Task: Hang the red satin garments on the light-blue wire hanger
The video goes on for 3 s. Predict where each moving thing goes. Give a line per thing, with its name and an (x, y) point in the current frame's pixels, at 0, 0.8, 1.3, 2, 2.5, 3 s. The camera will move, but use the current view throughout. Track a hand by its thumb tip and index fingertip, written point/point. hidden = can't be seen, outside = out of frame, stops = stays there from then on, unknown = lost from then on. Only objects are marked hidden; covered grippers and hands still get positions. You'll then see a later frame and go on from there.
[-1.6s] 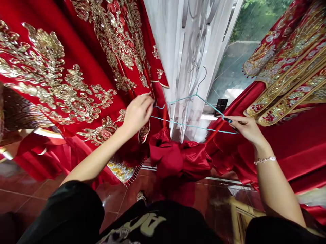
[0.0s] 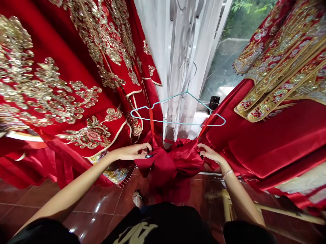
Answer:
red satin dress: (171, 166) (171, 163) (171, 157) (175, 155) (168, 153) (170, 153)
left hand: (148, 157)/(148, 156) (139, 148)/(133, 150) (132, 128)/(129, 128) (129, 119)/(127, 121) (136, 101)/(135, 106) (144, 113)/(152, 101)
right hand: (198, 154)/(195, 148) (215, 144)/(217, 135) unknown

